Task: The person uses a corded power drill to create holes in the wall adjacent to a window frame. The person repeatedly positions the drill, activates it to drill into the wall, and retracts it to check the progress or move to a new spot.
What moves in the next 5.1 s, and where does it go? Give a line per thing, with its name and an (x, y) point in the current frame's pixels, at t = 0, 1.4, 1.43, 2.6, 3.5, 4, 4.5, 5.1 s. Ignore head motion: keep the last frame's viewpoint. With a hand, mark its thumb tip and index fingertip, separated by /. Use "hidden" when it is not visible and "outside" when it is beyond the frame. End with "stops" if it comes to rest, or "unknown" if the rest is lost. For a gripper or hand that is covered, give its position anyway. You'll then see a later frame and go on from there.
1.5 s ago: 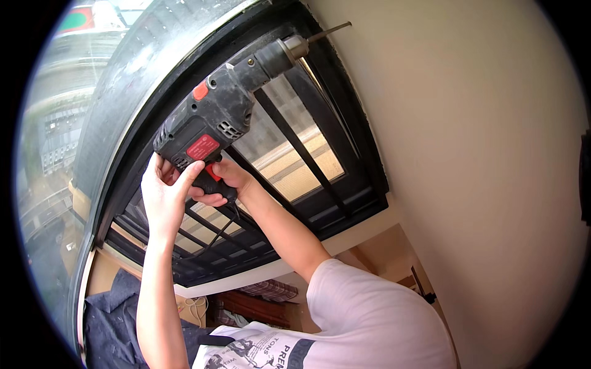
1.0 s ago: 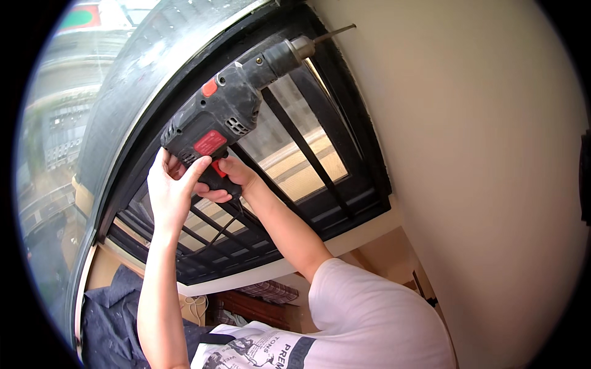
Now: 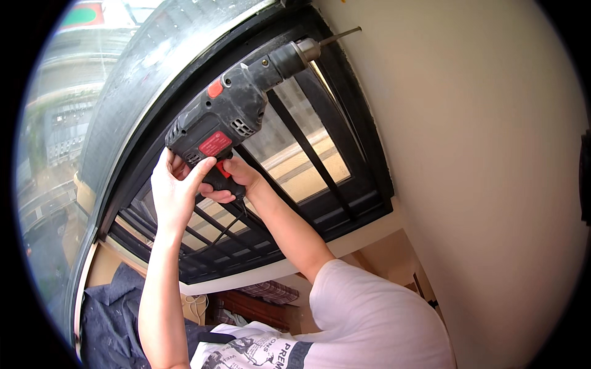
right hand: (229, 159)/(198, 174) (230, 160)/(200, 175) (230, 159)/(200, 175) (230, 159)/(199, 177) (231, 159)/(198, 178) (238, 160)/(202, 179) (231, 182)/(205, 182) (218, 192)/(217, 186)

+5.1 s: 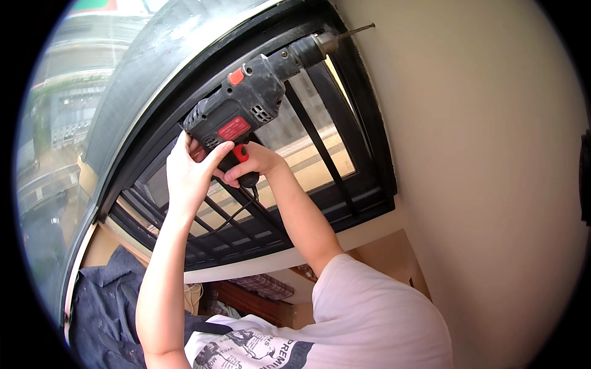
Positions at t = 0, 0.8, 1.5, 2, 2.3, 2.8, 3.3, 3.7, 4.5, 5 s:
black and red corded power drill: (256, 92) (253, 92) (245, 97) (251, 95) (252, 86) (238, 61) (209, 160) (192, 205) (161, 294) (166, 302)
small metal screw: hidden hidden hidden hidden hidden hidden (310, 37) (260, 84) hidden hidden
left hand: (227, 143)/(212, 129) (224, 144)/(206, 130) (219, 147)/(203, 131) (225, 145)/(206, 129) (276, 88)/(272, 61) (371, 19)/(358, 22) (297, 46)/(291, 47) (247, 96)/(248, 99) unknown
right hand: (228, 179)/(227, 173) (220, 177)/(219, 170) (208, 167)/(210, 155) (212, 163)/(213, 154) (211, 158)/(216, 154) (210, 156)/(216, 153) (182, 199)/(187, 190) (173, 237)/(175, 227) (184, 320)/(188, 311) (188, 328)/(193, 319)

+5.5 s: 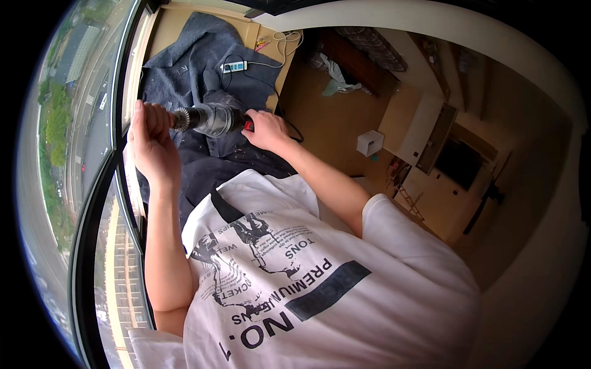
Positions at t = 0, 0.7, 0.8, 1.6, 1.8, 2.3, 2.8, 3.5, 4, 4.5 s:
black and red corded power drill: (215, 120) (202, 67) (158, 45) hidden hidden hidden hidden hidden hidden hidden
left hand: (136, 102)/(147, 131) (152, 54)/(109, 39) (112, 36)/(82, 35) unknown
right hand: (244, 132)/(250, 117) (207, 90)/(218, 64) (190, 77)/(208, 43) unknown

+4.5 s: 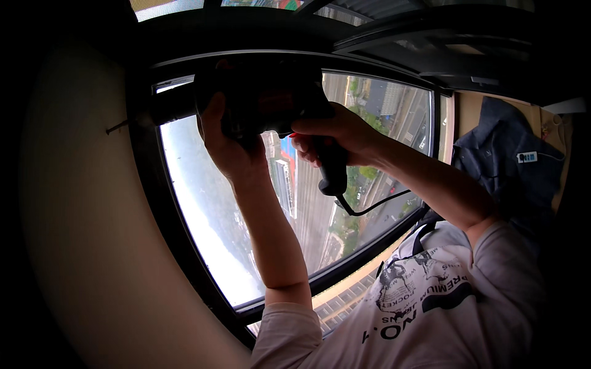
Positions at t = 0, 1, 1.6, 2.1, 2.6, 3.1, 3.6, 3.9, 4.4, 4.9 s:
black and red corded power drill: (248, 100) (247, 101) (247, 100) (246, 101) (246, 101) (246, 102) (245, 104) (247, 100) (294, 128) (238, 77)
left hand: (212, 100)/(218, 69) (211, 101)/(216, 71) (214, 100)/(217, 69) (211, 102)/(214, 73) (212, 102)/(214, 72) (211, 102)/(213, 73) (208, 104)/(212, 76) (210, 155)/(214, 116) (349, 211)/(334, 191) (333, 213)/(323, 198)
right hand: (293, 125)/(297, 133) (294, 128)/(296, 136) (294, 127)/(295, 134) (293, 127)/(295, 135) (292, 127)/(294, 137) (292, 128)/(294, 138) (290, 129)/(292, 137) (292, 122)/(290, 130) (286, 115)/(279, 128) (305, 92)/(277, 103)

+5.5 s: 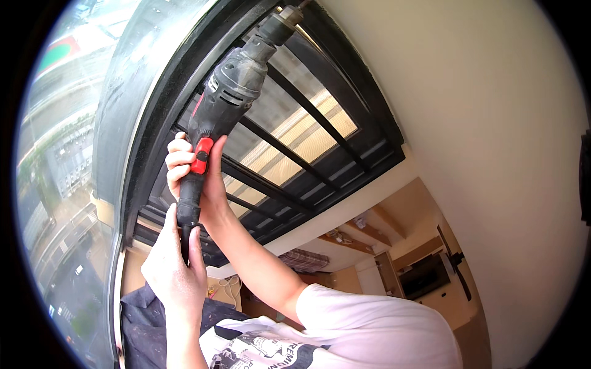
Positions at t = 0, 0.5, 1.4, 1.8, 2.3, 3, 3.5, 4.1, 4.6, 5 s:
black and red corded power drill: (231, 89) (213, 84) (215, 85) (216, 86) (212, 88) (214, 88) (216, 86) (215, 88) (212, 86) (213, 83)
left hand: (190, 233)/(173, 206) (164, 228)/(155, 208) (176, 193)/(186, 209) (182, 196)/(191, 210) stops
right hand: (227, 138)/(186, 134) (175, 139)/(166, 139) (180, 134)/(171, 133) stops

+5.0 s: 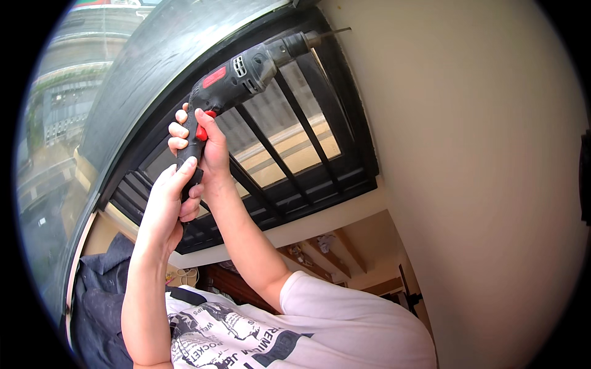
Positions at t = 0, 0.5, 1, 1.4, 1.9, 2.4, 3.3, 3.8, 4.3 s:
black and red corded power drill: (243, 75) (245, 75) (244, 72) (243, 73) (243, 75) (233, 83) (184, 197) (175, 222) (209, 107)
left hand: (191, 158)/(193, 172) (196, 158)/(198, 173) (194, 155)/(194, 172) (191, 155)/(195, 170) (191, 157)/(194, 170) (186, 164)/(186, 176) (201, 201)/(180, 170) (194, 214)/(182, 193) (255, 85)/(244, 77)
right hand: (202, 109)/(188, 107) (206, 110)/(194, 107) (204, 105)/(191, 102) (203, 109)/(190, 103) (203, 109)/(189, 104) (195, 118)/(184, 111) (176, 242)/(173, 240) (190, 256)/(169, 246) (179, 177)/(164, 157)

